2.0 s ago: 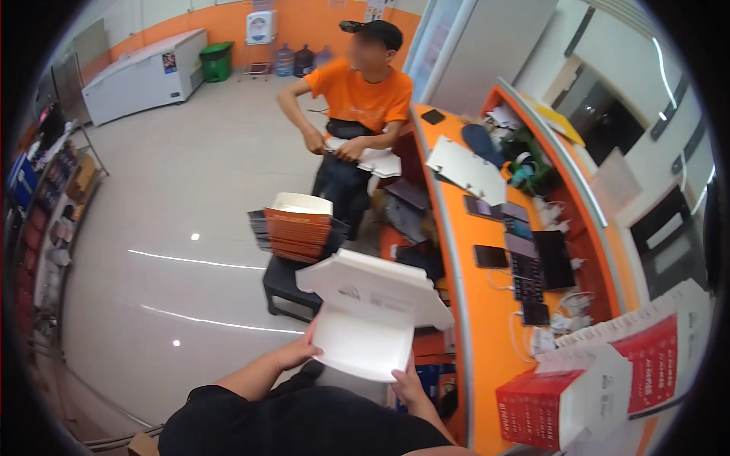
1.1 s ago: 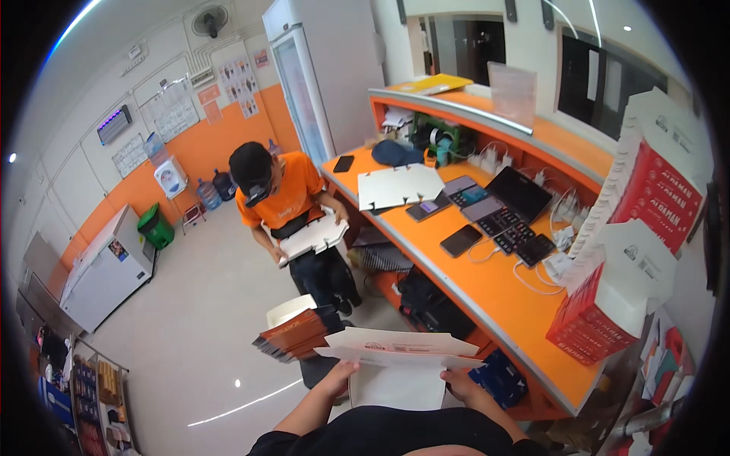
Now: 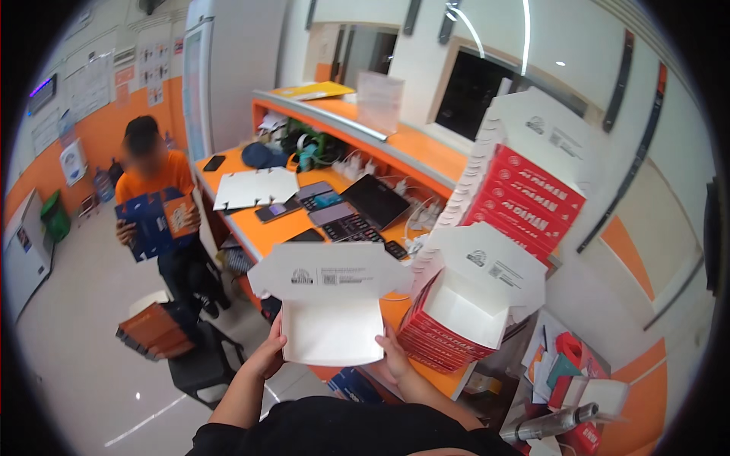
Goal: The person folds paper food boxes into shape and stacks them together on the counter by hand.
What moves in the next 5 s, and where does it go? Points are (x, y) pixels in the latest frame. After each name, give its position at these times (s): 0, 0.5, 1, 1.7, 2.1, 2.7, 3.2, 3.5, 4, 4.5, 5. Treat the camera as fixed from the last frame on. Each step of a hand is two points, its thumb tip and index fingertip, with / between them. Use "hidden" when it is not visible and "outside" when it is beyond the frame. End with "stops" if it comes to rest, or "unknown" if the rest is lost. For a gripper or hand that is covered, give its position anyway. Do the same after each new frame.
small bunch of nested red and white food boxes: (331, 306) (315, 306) (323, 294) (328, 210) (330, 219) (309, 300) (317, 293) (316, 301) (316, 321) (319, 312) (311, 314)
left hand: (284, 332)/(287, 308) (279, 333)/(272, 313) (285, 326)/(280, 296) (291, 242)/(282, 222) (303, 256)/(279, 223) (273, 295)/(290, 305) (281, 287)/(298, 297) (281, 292)/(297, 303) (275, 304)/(285, 309) (278, 300)/(288, 298) (275, 313)/(293, 323)
right hand: (373, 335)/(371, 314) (354, 335)/(348, 315) (354, 335)/(347, 320) (371, 243)/(362, 233) (371, 256)/(359, 243) (350, 323)/(353, 308) (354, 319)/(356, 308) (356, 325)/(357, 315) (354, 311)/(352, 306) (354, 309)/(358, 299) (346, 330)/(351, 312)

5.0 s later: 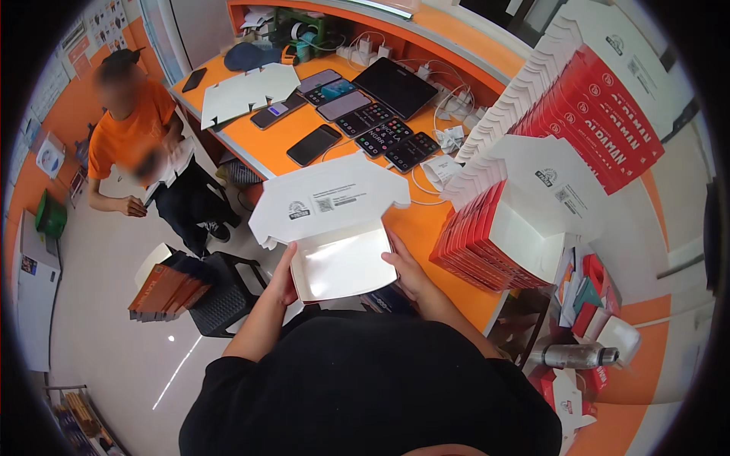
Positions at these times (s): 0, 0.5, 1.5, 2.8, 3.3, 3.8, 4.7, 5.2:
small bunch of nested red and white food boxes: (335, 234) (232, 228) (289, 191) (431, 95) (582, 213) (557, 192) (554, 229) (552, 247)
left hand: (293, 240)/(315, 244) (210, 243)/(234, 211) (268, 224)/(287, 219) (287, 110)/(358, 105) (487, 256)/(490, 241) (477, 273)/(487, 242) (490, 279)/(482, 261) (490, 297)/(484, 286)
right hand: (381, 251)/(382, 225) (404, 202)/(406, 171) (425, 187)/(428, 174) (481, 234)/(480, 218) (570, 294)/(577, 287) (570, 283)/(576, 275) (560, 299)/(565, 290) (523, 305)/(566, 293)

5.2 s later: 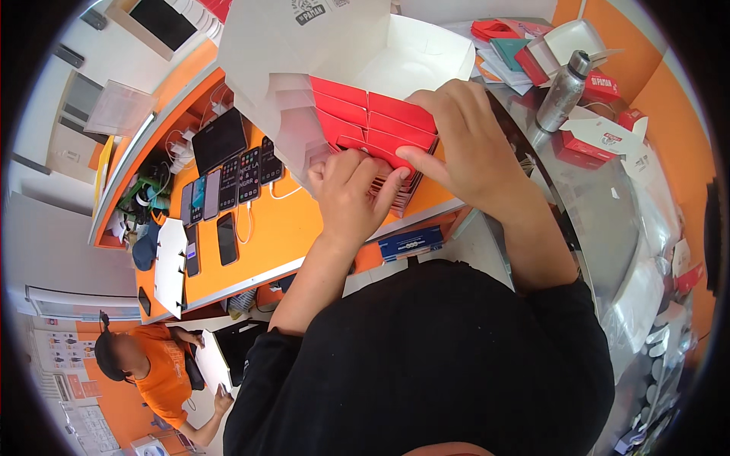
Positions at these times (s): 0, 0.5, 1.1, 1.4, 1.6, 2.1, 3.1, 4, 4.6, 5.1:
small bunch of nested red and white food boxes: (365, 85) (343, 81) (341, 86) (347, 77) (348, 79) (317, 88) (336, 67) (321, 71) (368, 27) (368, 27)
shorter stack of red and white food boxes: (388, 188) (388, 188) (388, 188) (388, 188) (388, 188) (388, 188) (392, 161) (362, 170) (400, 131) (400, 131)
left hand: (400, 173)/(381, 175) (387, 171)/(369, 164) (391, 166)/(366, 154) (368, 161)/(353, 148) (366, 160)/(357, 148) (370, 171)/(326, 139) (358, 153)/(292, 103) (300, 184)/(291, 163) (371, 201)/(343, 186) (439, 248)/(432, 225)
right hand: (409, 150)/(412, 94) (401, 156)/(383, 119) (343, 120)/(319, 105) (358, 118)/(328, 102) (362, 122)/(333, 109) (408, 2)/outside (432, 48)/(428, 54) (406, 135)/(396, 108) (490, 218)/(492, 198) (606, 143)/(608, 128)

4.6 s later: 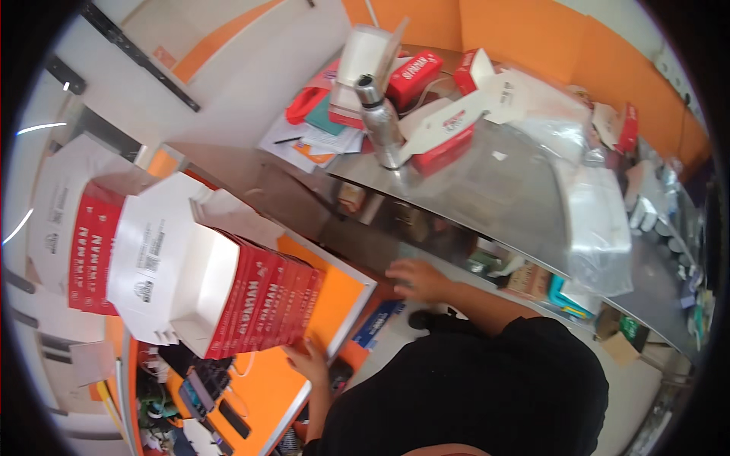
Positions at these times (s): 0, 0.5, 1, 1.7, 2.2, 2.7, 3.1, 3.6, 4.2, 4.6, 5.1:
red and white paper food box: (443, 135) (444, 136) (484, 213) (450, 214) (431, 190) (415, 192) (462, 196) (471, 195) (475, 195) (478, 200) (468, 196)
red and white paper food box: (488, 82) (488, 82) (488, 82) (488, 82) (479, 86) (464, 132) (473, 158) (490, 145) (496, 146) (494, 145) (489, 146)
left hand: (306, 338)/(279, 339) (376, 342)/(355, 333) (457, 207)/(426, 173) (405, 200)/(405, 201) (395, 194)/(388, 194) (437, 184)/(431, 179) (471, 235)/(464, 232) (494, 224)/(491, 204) (497, 218)/(502, 210) (497, 216)/(500, 208) (485, 213)/(487, 202)
right hand: (400, 287)/(390, 270) (453, 127)/(444, 112) (539, 209)/(526, 193) (592, 137)/(579, 130) (454, 75)/(454, 74) (528, 146)/(520, 143) (528, 169)/(523, 162) (509, 199)/(511, 191) (513, 200)/(514, 195) (514, 195)/(507, 181) (496, 195)/(482, 176)

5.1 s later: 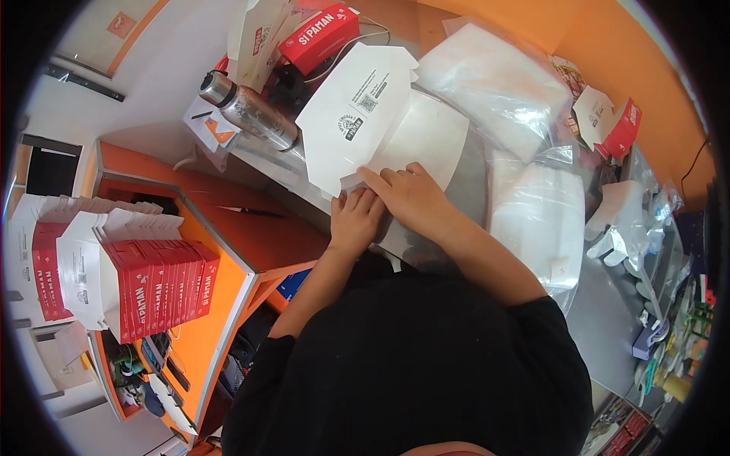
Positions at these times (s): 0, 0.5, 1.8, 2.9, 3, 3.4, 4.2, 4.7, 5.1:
red and white paper food box: (365, 182) (377, 193) (352, 183) (330, 197) (328, 204) (340, 228) (348, 197) (343, 178) (342, 173)
red and white paper food box: (388, 128) (384, 135) (351, 164) (319, 185) (316, 193) (333, 222) (338, 189) (331, 171) (330, 166)
smaller red and white paper food box: (607, 123) (607, 123) (607, 123) (507, 109) (497, 107) stops
plastic pack of white paper sheets: (496, 89) (496, 89) (516, 80) (526, 231) stops
left hand: (380, 206)/(382, 195) (371, 208)/(377, 198) (301, 178)/(307, 181) (278, 212)/(291, 206) (274, 221)/(288, 213) (274, 239)/(290, 223) (274, 220)/(275, 197) (282, 215)/(276, 195) (308, 239)/(276, 198)
right hand: (384, 193)/(366, 170) (403, 176)/(396, 146) (513, 101)/(505, 97) (474, 157)/(478, 141) (429, 174)/(427, 141) (356, 194)/(343, 169) (382, 137)/(370, 134) (405, 154)/(379, 153) (413, 148)/(385, 150)

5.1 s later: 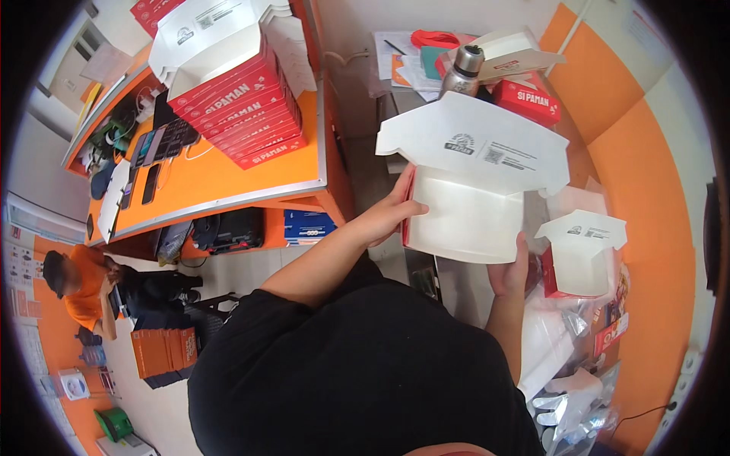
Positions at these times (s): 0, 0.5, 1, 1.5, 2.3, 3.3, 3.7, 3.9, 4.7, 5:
red and white paper food box: (468, 196) (430, 206) (371, 191) (283, 204) (176, 186) (166, 193) (169, 195) (168, 197) (173, 191) (173, 189)
red and white paper food box: (470, 185) (432, 184) (365, 168) (280, 196) (170, 181) (157, 189) (159, 191) (159, 192) (164, 186) (164, 184)
smaller red and white paper food box: (579, 256) (582, 253) (588, 255) (489, 232) (118, 180) (149, 173) (156, 169) (159, 165) (151, 168) (157, 170)
left hand: (424, 210)/(418, 161) (383, 202)/(390, 178) (324, 196)/(333, 178) (239, 232)/(249, 203) (177, 209)/(179, 221) (196, 202)/(189, 200) (200, 203)/(195, 200) (200, 203)/(194, 200) stops
right hand: (523, 230)/(503, 213) (541, 241)/(560, 225) (554, 280)/(561, 279) (619, 199)/(646, 212) (162, 208)/(153, 187) (181, 189)/(176, 183) (184, 188)/(181, 183) (190, 189)/(186, 185) (179, 194)/(170, 188) (187, 196)/(166, 195)

